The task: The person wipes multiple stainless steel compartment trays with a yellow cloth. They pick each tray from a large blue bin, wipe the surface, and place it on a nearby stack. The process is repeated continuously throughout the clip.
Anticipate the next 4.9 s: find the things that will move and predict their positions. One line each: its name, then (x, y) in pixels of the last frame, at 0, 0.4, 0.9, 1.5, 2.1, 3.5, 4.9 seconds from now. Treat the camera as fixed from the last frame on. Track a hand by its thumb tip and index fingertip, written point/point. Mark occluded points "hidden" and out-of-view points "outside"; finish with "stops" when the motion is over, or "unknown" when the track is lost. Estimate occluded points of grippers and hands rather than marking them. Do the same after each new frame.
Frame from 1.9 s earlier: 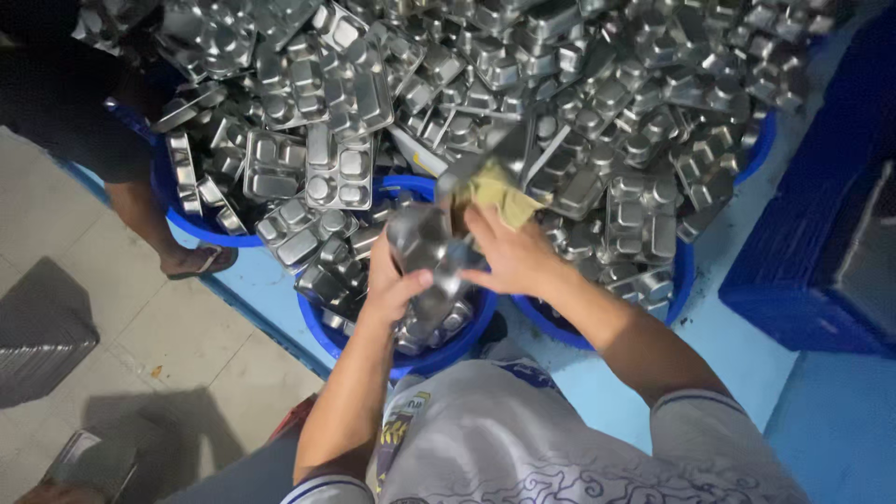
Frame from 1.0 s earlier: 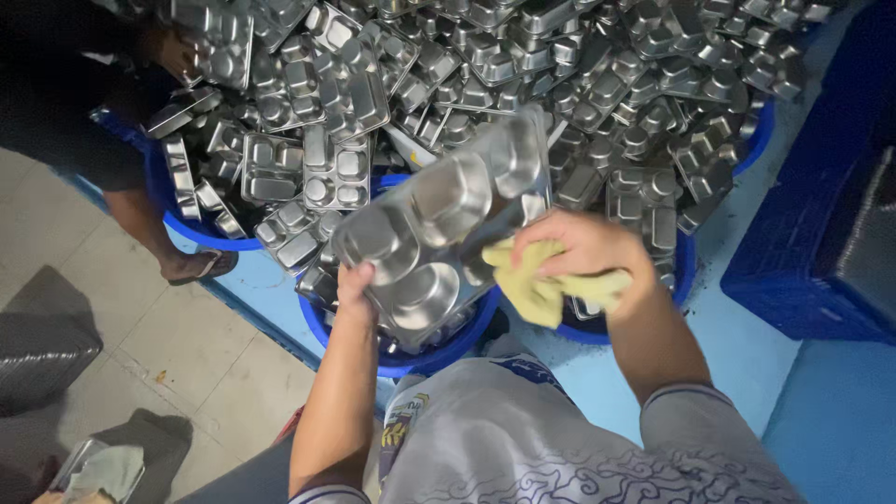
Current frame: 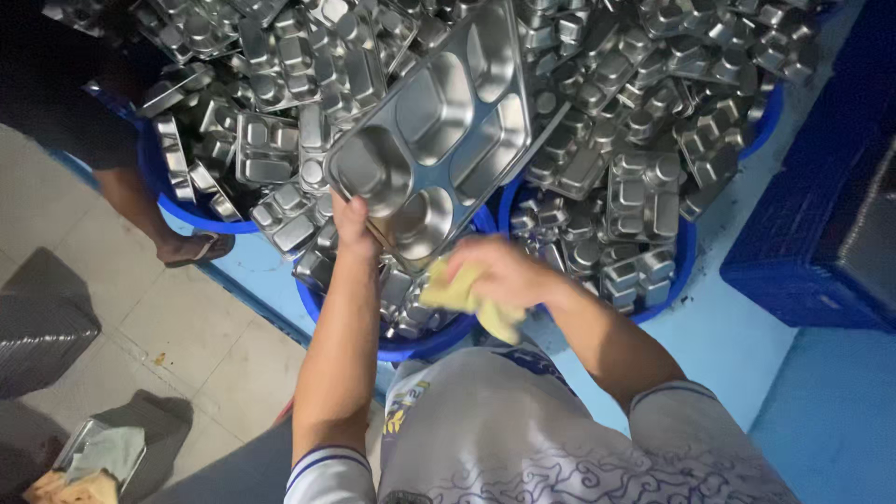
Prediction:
yellow cloth: (469, 294) (428, 269) (473, 189) (458, 114) (378, 363) (270, 333) (560, 192)
steel compartment tray: (431, 140) (463, 148) (435, 150) (393, 209) (212, 314) outside hidden
left hand: (360, 207)/(362, 156) (413, 220)/(404, 155) (350, 236)/(355, 182) (359, 275)/(348, 206) (258, 398)/(246, 372) (223, 345)/(225, 318) (568, 233)/(571, 193)
right hand: (473, 303)/(449, 285) (428, 276)/(419, 230) (479, 191)/(475, 164) (423, 183)/(445, 111) (355, 325)/(350, 327) (300, 322)/(276, 320) (609, 201)/(568, 175)

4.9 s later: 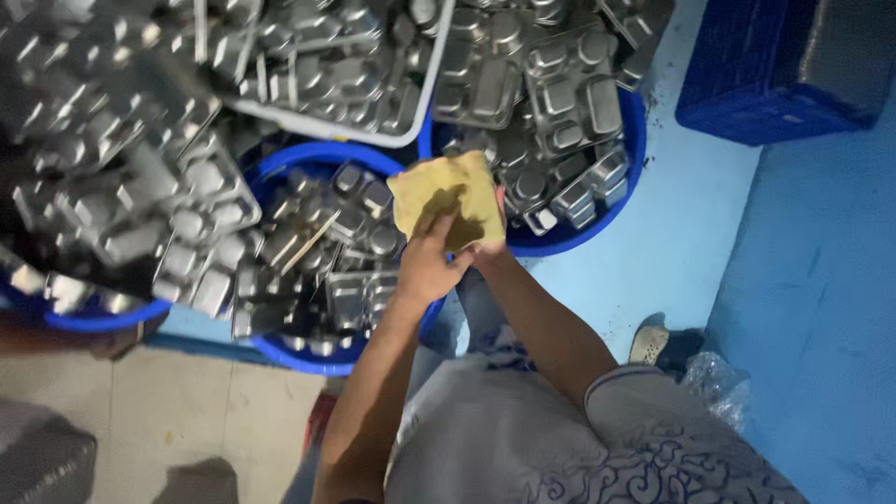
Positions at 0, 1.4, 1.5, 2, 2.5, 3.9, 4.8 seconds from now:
yellow cloth: (445, 200) (509, 160) (474, 135) (436, 117) (380, 275) (219, 386) (308, 304)
steel compartment tray: (476, 77) (456, 144) (431, 152) (319, 180) (269, 151) (194, 220) (210, 273)
left hand: (473, 249)/(457, 202) (438, 141)/(414, 62) (433, 175)/(404, 97) (202, 320)/(113, 295) (162, 390)/(150, 352) outside/(163, 339) (108, 488)/(109, 379)
right hand: (506, 183)/(449, 171) (507, 154)/(505, 145) (477, 143)/(472, 123) (442, 113)/(422, 98) (379, 246)/(335, 231) (243, 437)/(214, 330) (343, 349)/(301, 320)

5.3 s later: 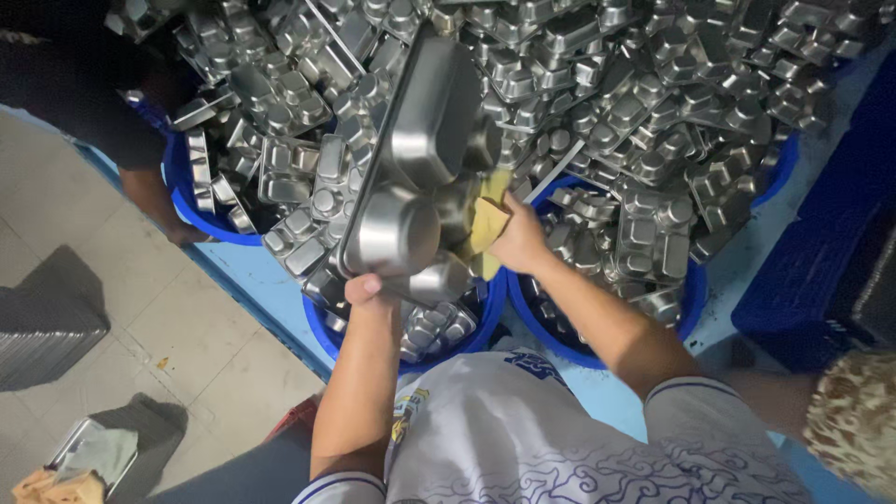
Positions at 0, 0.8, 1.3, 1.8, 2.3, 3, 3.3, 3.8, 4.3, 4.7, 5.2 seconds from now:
yellow cloth: (489, 224) (527, 219) (551, 198) (523, 152) (486, 198) (523, 196) (538, 192) (514, 209) (420, 252) (477, 198) (458, 240)
steel compartment tray: (420, 168) (427, 229) (427, 235) (482, 252) (405, 237) (415, 229) (428, 173) (399, 194) (399, 188) (374, 171) (398, 201)
left hand: (372, 277)/(378, 201) (342, 282)/(379, 225) (350, 290)/(377, 235) (462, 348)/(467, 250) (350, 313)/(371, 250) (443, 360)/(491, 269) (428, 302)/(358, 216) (326, 250)/(330, 211) (365, 247)/(339, 199) (311, 259)/(321, 215) (326, 267)/(321, 216)
right hand: (473, 241)/(483, 198) (523, 180)/(515, 167) (551, 175)/(536, 168) (516, 140)/(509, 136) (481, 208)/(471, 191) (510, 171)/(508, 156) (532, 167)/(539, 150) (494, 184)/(507, 157) (436, 299)/(424, 286) (487, 223)/(486, 164) (466, 232)/(445, 214)

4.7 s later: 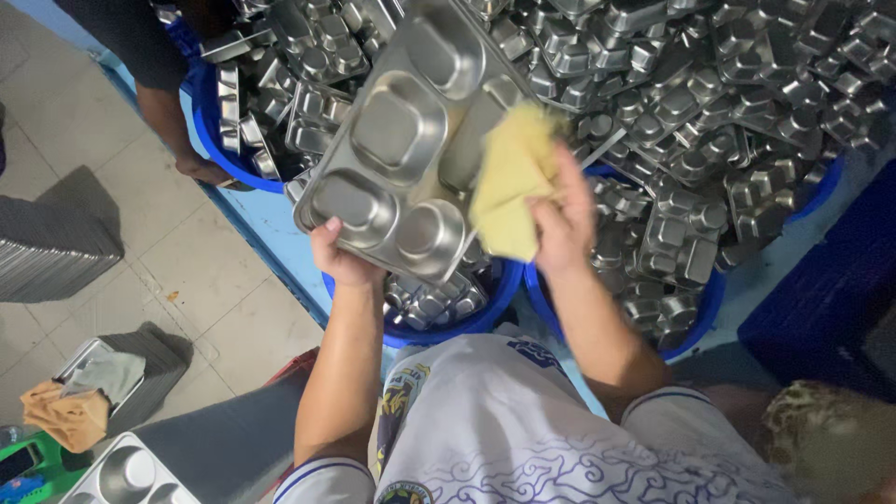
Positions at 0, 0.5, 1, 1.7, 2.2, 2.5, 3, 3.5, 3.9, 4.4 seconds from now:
yellow cloth: (512, 182) (483, 223) (503, 168) (453, 217) (429, 275) (522, 177) (316, 361) (157, 463) (220, 467) (217, 460)
steel compartment tray: (409, 140) (428, 175) (435, 216) (445, 181) (459, 179) (271, 177) (97, 464) outside outside outside
left hand: (335, 222)/(349, 179) (349, 232)/(349, 180) (378, 256)/(377, 196) (421, 248)/(408, 195) (389, 265)/(394, 189) (182, 314)/(209, 236) (222, 485)/(190, 497) (236, 493)/outside (251, 491)/outside (249, 485)/outside
right hand: (519, 208)/(527, 147) (493, 216)/(473, 194) (506, 170)/(493, 137) (449, 250)/(445, 210) (439, 263)/(416, 227) (535, 199)/(515, 142) (288, 362)/(282, 346) (179, 455)/(151, 460) (213, 476)/(207, 476) (211, 468)/(205, 470)

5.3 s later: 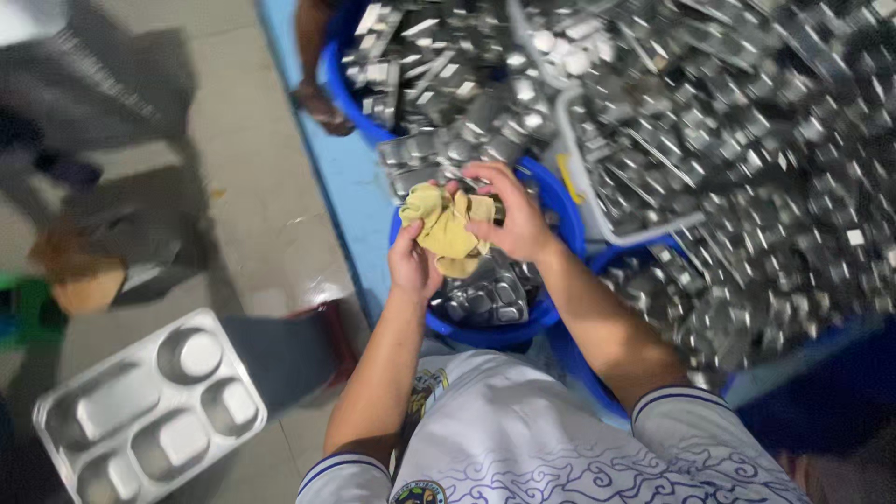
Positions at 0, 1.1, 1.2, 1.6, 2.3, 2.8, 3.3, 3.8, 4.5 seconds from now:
yellow cloth: (448, 227) (600, 188) (602, 192) (615, 174) (592, 184) (563, 211) (587, 167) (558, 145) (574, 138)
left hand: (418, 224)/(434, 192) (521, 151)/(525, 153) (508, 133)/(513, 137) (498, 97)/(503, 99) (497, 108)/(516, 107) (505, 112)/(527, 112) (517, 105)/(530, 103) (583, 88)/(603, 78) (641, 95)/(667, 69)
right hand: (464, 230)/(461, 178) (734, 163)/(742, 174) (762, 161)/(765, 172) (770, 187)/(776, 198) (700, 215)/(721, 202) (634, 260)/(613, 241) (693, 214)/(693, 203) (545, 218)/(539, 212) (538, 201)/(539, 188)

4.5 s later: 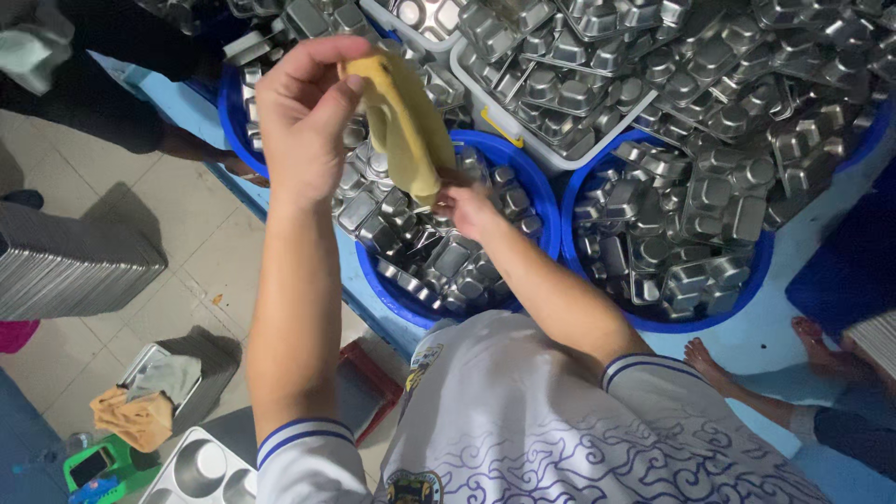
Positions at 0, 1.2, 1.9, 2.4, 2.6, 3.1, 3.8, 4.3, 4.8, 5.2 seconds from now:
yellow cloth: (406, 123) (475, 141) (511, 208) (556, 172) (567, 173) (623, 176) (662, 246) (693, 186) (572, 107) (514, 185)
steel compartment tray: (725, 200) (725, 200) (725, 200) (725, 200) (725, 200) (725, 200) (682, 189) (690, 125) (615, 50) (491, 78)
left hand: (356, 80)/(358, 48) (359, 136)/(352, 120) (463, 198)/(474, 201) (485, 167)/(485, 173) (516, 172)/(514, 170) (622, 205)/(627, 192) (641, 178)/(635, 187) (665, 170)/(664, 120) (522, 122)/(565, 99) (503, 230)/(503, 99)
right hand: (444, 184)/(443, 170) (594, 120)/(587, 99) (536, 168)/(533, 172) (618, 150)/(611, 164) (619, 149)/(608, 164) (622, 199)/(619, 195) (646, 244)/(651, 241) (673, 206)/(666, 197) (541, 175)/(546, 141) (519, 152)/(504, 140)

